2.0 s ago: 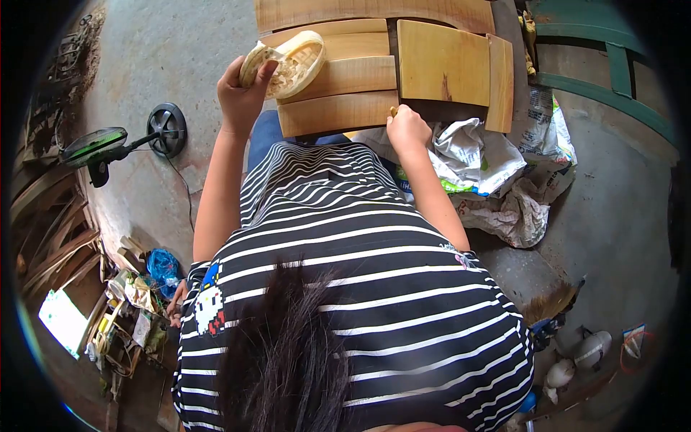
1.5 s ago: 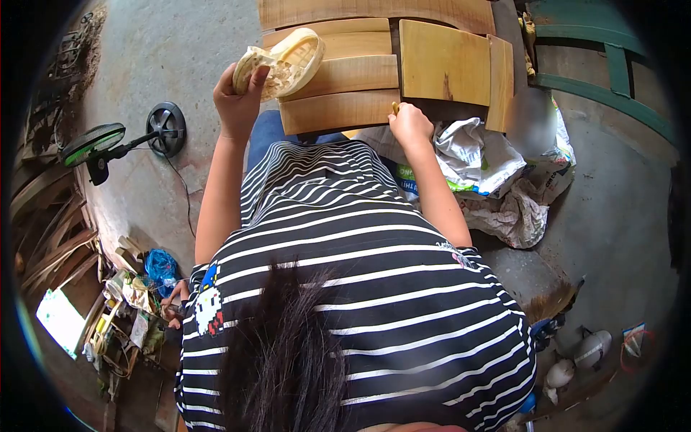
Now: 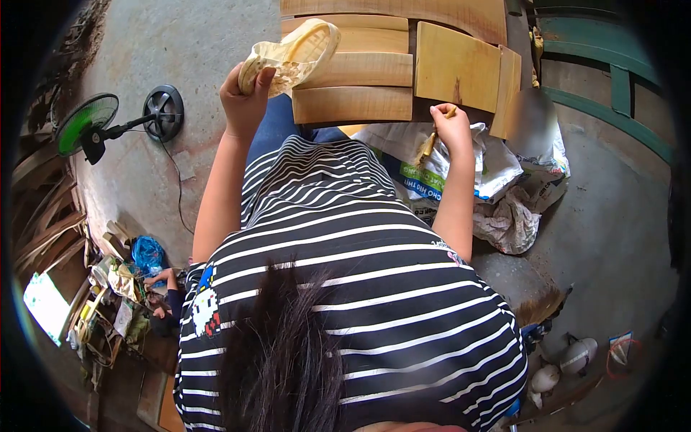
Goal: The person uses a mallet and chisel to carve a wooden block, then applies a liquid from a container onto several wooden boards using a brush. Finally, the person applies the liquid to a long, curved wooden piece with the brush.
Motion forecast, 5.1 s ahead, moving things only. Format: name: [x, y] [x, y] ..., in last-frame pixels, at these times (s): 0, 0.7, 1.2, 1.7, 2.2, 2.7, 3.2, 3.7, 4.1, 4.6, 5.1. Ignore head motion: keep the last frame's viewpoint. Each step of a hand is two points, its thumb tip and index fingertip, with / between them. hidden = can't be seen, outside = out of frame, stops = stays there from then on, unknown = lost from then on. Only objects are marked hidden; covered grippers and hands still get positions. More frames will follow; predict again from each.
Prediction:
cream cut-open plastic jug: [295, 56] [302, 60] [307, 67] [318, 71] [322, 72] [320, 70] [324, 65] [324, 66] [308, 64] [198, 83] [133, 89]
yellow-handled paintbrush: [431, 140] [447, 130] [358, 69] [359, 78] [355, 83] [350, 81] [361, 74] [506, 91] [457, 17] outside [184, 20]
left hand: [272, 68]/[266, 71] [281, 78]/[276, 76] [292, 94]/[282, 87] [310, 110]/[300, 104] [315, 115]/[310, 107] [314, 116]/[309, 107] [321, 100]/[308, 94] [316, 101]/[303, 95] [296, 85]/[287, 80] [200, 97]/[198, 88] [135, 95]/[135, 93]
right hand: [433, 108]/[434, 114] [456, 116]/[451, 125] [398, 82]/[386, 77] [374, 84]/[372, 81] [359, 84]/[360, 79] [351, 82]/[356, 78] [370, 70]/[369, 73] [513, 85]/[505, 89] [477, 14]/[466, 20] outside [177, 16]/[192, 16]

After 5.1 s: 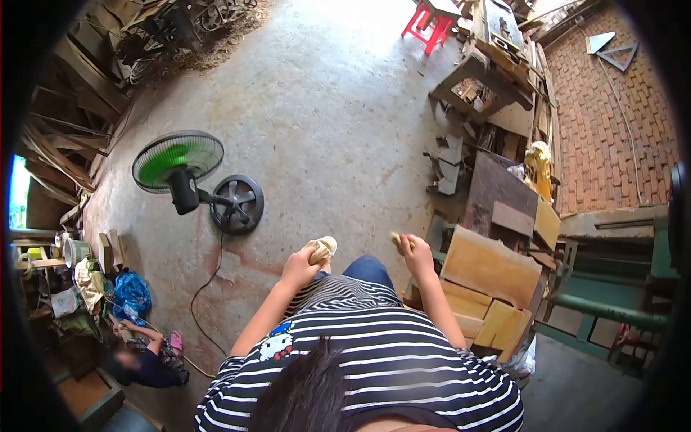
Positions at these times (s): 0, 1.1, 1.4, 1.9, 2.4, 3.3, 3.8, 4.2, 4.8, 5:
cream cut-open plastic jug: [321, 249] [306, 38] [283, 14] outside outside outside outside outside stops
yellow-handled paintbrush: [401, 241] [310, 25] [293, 2] outside outside outside outside outside stops
long light wavy-edged wooden board: hidden outside outside outside outside outside outside outside [206, 10] [205, 6]
left hand: [324, 261]/[318, 253] [297, 29]/[292, 29] outside outside outside outside outside outside [159, 12]/[152, 22] [155, 12]/[155, 18]
right hand: [402, 237]/[404, 239] [304, 24]/[307, 27] [287, 2]/[290, 5] outside outside outside outside outside outside outside

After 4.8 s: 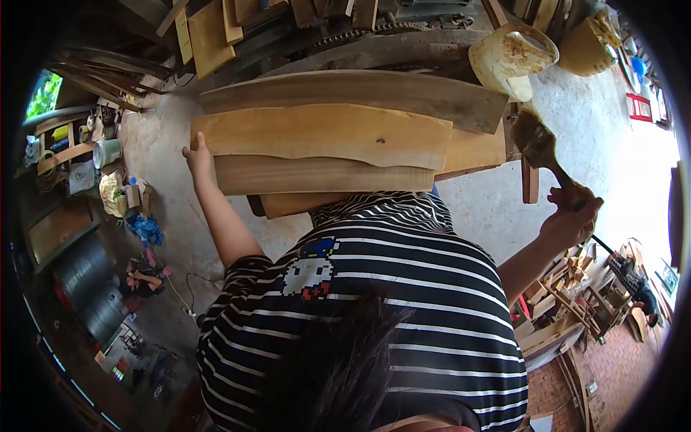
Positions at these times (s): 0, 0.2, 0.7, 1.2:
yellow-handled paintbrush: [546, 158] [533, 169] [391, 168] [336, 164]
long light wavy-edged wooden board: [322, 133] [321, 127] [284, 141] [273, 147]
left hand: [197, 132]/[185, 145] [185, 131]/[191, 138] [136, 182]/[144, 178] [142, 197]/[147, 187]
right hand: [601, 203]/[579, 185] [585, 204]/[565, 191] [482, 168]/[447, 169] [435, 112]/[398, 138]

